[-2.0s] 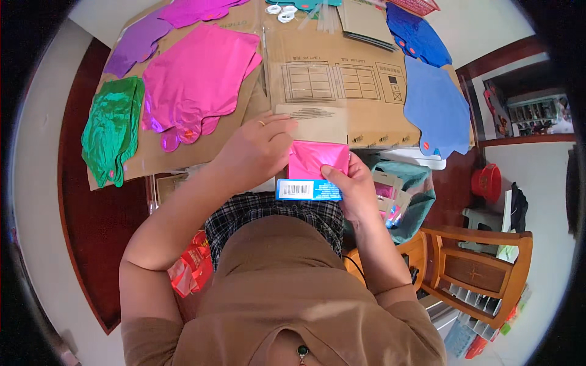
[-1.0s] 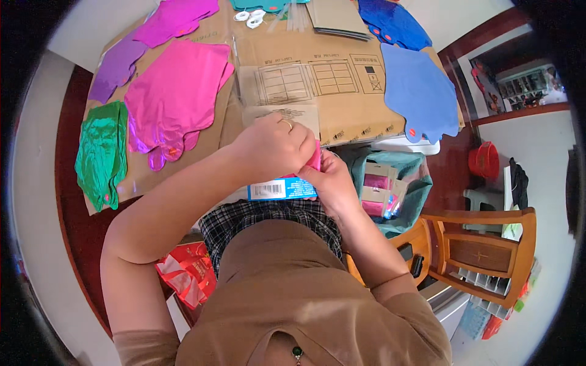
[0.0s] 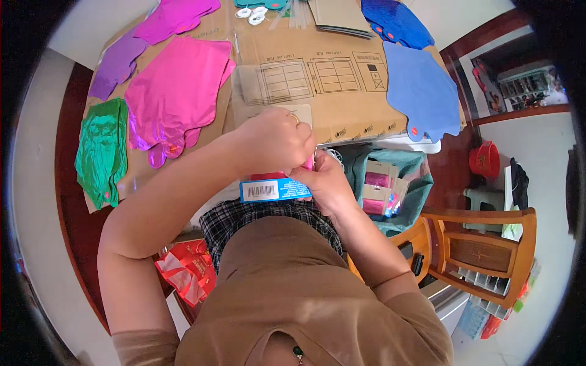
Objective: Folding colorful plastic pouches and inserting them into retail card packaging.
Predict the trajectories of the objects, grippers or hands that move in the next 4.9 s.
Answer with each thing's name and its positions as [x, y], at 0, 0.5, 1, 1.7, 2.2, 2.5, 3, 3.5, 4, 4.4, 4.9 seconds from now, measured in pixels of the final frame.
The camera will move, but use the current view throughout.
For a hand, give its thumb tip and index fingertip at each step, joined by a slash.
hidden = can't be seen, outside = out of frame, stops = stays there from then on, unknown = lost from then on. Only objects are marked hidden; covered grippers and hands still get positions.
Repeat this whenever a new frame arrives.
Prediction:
brown retail card with folded pink foil pouches: [277, 154] [285, 149] [278, 150] [270, 135] [270, 137] [267, 129] [262, 125] [262, 121] [283, 133] [276, 131] [276, 129]
clear plastic packaging sleeve: [271, 102] [278, 102] [271, 104] [260, 107] [263, 111] [261, 108] [257, 109] [257, 106] [282, 119] [276, 119] [275, 119]
left hand: [290, 155]/[297, 140] [274, 146]/[272, 142] [271, 174]/[280, 169] [243, 168]/[282, 155] [277, 169]/[280, 160] [275, 167]/[282, 159] [276, 172]/[281, 163] [251, 161]/[271, 158] [259, 172]/[274, 174] [253, 170]/[269, 174] [272, 174]/[275, 145]
right hand: [287, 170]/[289, 158] [292, 161]/[292, 159] [289, 168]/[297, 159] [304, 179]/[289, 156] [298, 185]/[275, 162] [292, 177]/[272, 152] [289, 174]/[266, 147] [286, 163]/[270, 138] [310, 161]/[314, 155] [304, 163]/[298, 159] [304, 156]/[298, 157]

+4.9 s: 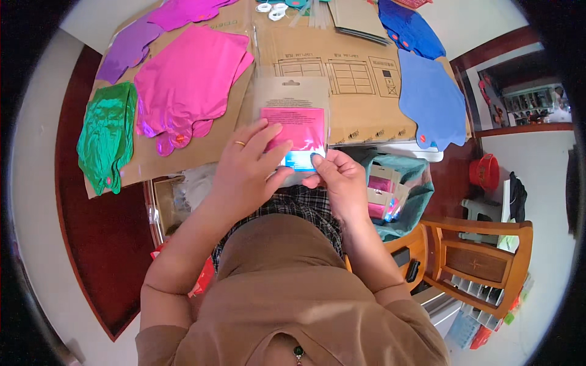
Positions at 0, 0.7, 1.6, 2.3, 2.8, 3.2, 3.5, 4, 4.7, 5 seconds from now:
clear plastic packaging sleeve: [291, 115] [295, 117] [297, 121] [296, 132] [299, 129] [290, 130] [291, 128] [294, 127] [297, 122] [294, 130]
left hand: [283, 170]/[290, 142] [287, 164]/[295, 151] [257, 158]/[261, 150] [276, 174]/[285, 168] [286, 194]/[289, 190] [262, 85]/[263, 86] [274, 76]/[276, 86] [270, 79]/[272, 91] [265, 74]/[269, 75] [268, 80]/[275, 85]
right hand: [317, 155]/[310, 156] [316, 161]/[313, 158] [322, 155]/[315, 151] [328, 168]/[320, 167] [328, 167]/[323, 161] [331, 169]/[324, 161] [332, 168]/[326, 158] [333, 161]/[331, 155] stops

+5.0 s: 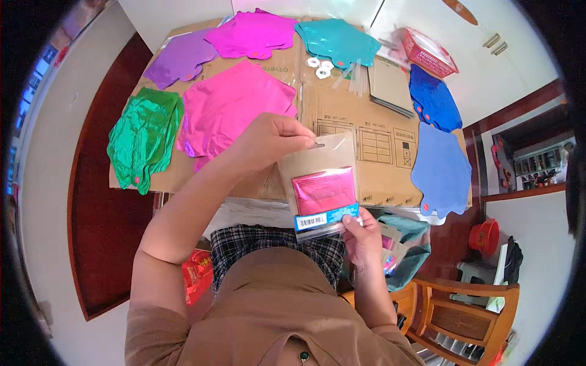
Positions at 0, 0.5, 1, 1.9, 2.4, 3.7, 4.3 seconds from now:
brown retail card with folded pink foil pouches: [320, 184] [319, 186] [320, 183] [319, 188] [318, 186] [328, 157] [328, 158]
clear plastic packaging sleeve: [320, 185] [320, 187] [321, 184] [320, 190] [319, 188] [328, 158] [328, 159]
left hand: [309, 139]/[313, 144] [313, 131]/[318, 141] [317, 138]/[316, 140] [318, 147]/[318, 148] [313, 153]/[319, 155] [325, 200]/[328, 183] [331, 203]/[331, 182]
right hand: [346, 218]/[345, 208] [344, 220]/[340, 212] [344, 218]/[343, 212] [344, 222]/[341, 213] [347, 220]/[346, 220] [357, 204]/[356, 189] [338, 83]/[345, 80]

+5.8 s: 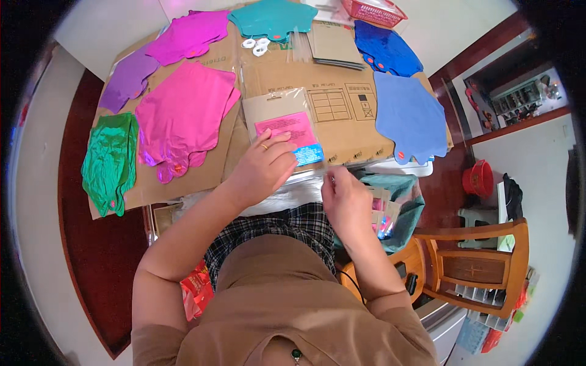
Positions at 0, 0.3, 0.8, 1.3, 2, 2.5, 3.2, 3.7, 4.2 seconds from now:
right hand: [328, 180]/[333, 173] [327, 175]/[328, 162] [328, 160]/[326, 142] [324, 166]/[321, 146] [333, 173]/[326, 146] [336, 172]/[336, 161] [333, 168]/[336, 161] [335, 175]/[338, 165] [334, 169]/[335, 163]

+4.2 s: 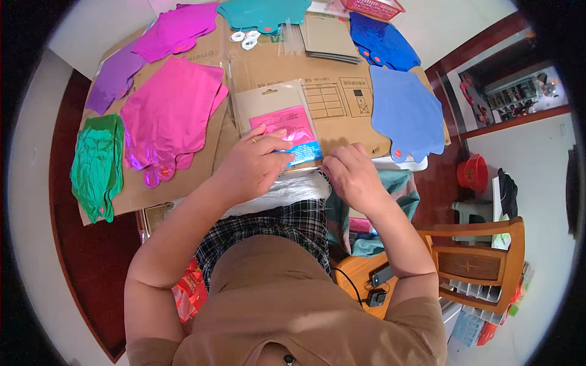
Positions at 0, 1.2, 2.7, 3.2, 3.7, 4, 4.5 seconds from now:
thin translucent adhesive backing strip: hidden [271, 223] hidden hidden hidden [334, 175] [334, 175]
left hand: [279, 167]/[292, 159] [280, 165]/[291, 158] [277, 175]/[279, 166] [260, 192]/[262, 170] [257, 174]/[253, 171] [254, 172]/[259, 158] [287, 187]/[298, 147]
right hand: [329, 170]/[329, 163] [283, 259]/[279, 259] [344, 165]/[345, 161] [328, 185]/[324, 165] [315, 159]/[325, 161] [313, 150]/[326, 157] [319, 153]/[329, 153]

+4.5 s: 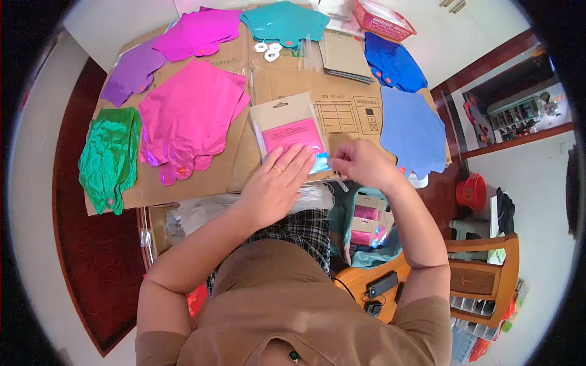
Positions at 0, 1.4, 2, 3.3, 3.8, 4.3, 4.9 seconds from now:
brown retail card with folded pink foil pouches: [288, 135] [298, 163] [333, 213] hidden hidden hidden hidden
clear plastic packaging sleeve: [288, 135] [298, 163] [333, 213] hidden hidden hidden hidden
pink star-shaped foil pouch: [192, 114] [192, 114] [192, 114] [192, 114] [200, 108] [204, 105] [319, 42]
left hand: [299, 195]/[312, 158] [292, 209]/[311, 191] [298, 246]/[302, 246] [186, 136]/[177, 134] [159, 159]/[152, 155] [158, 149]/[151, 140] [166, 147]/[158, 140]
right hand: [330, 165]/[339, 165] [320, 185]/[307, 193] [344, 247]/[333, 244] [246, 146]/[257, 149] [170, 135]/[185, 119] [175, 122]/[183, 120] [360, 23]/[344, 18]

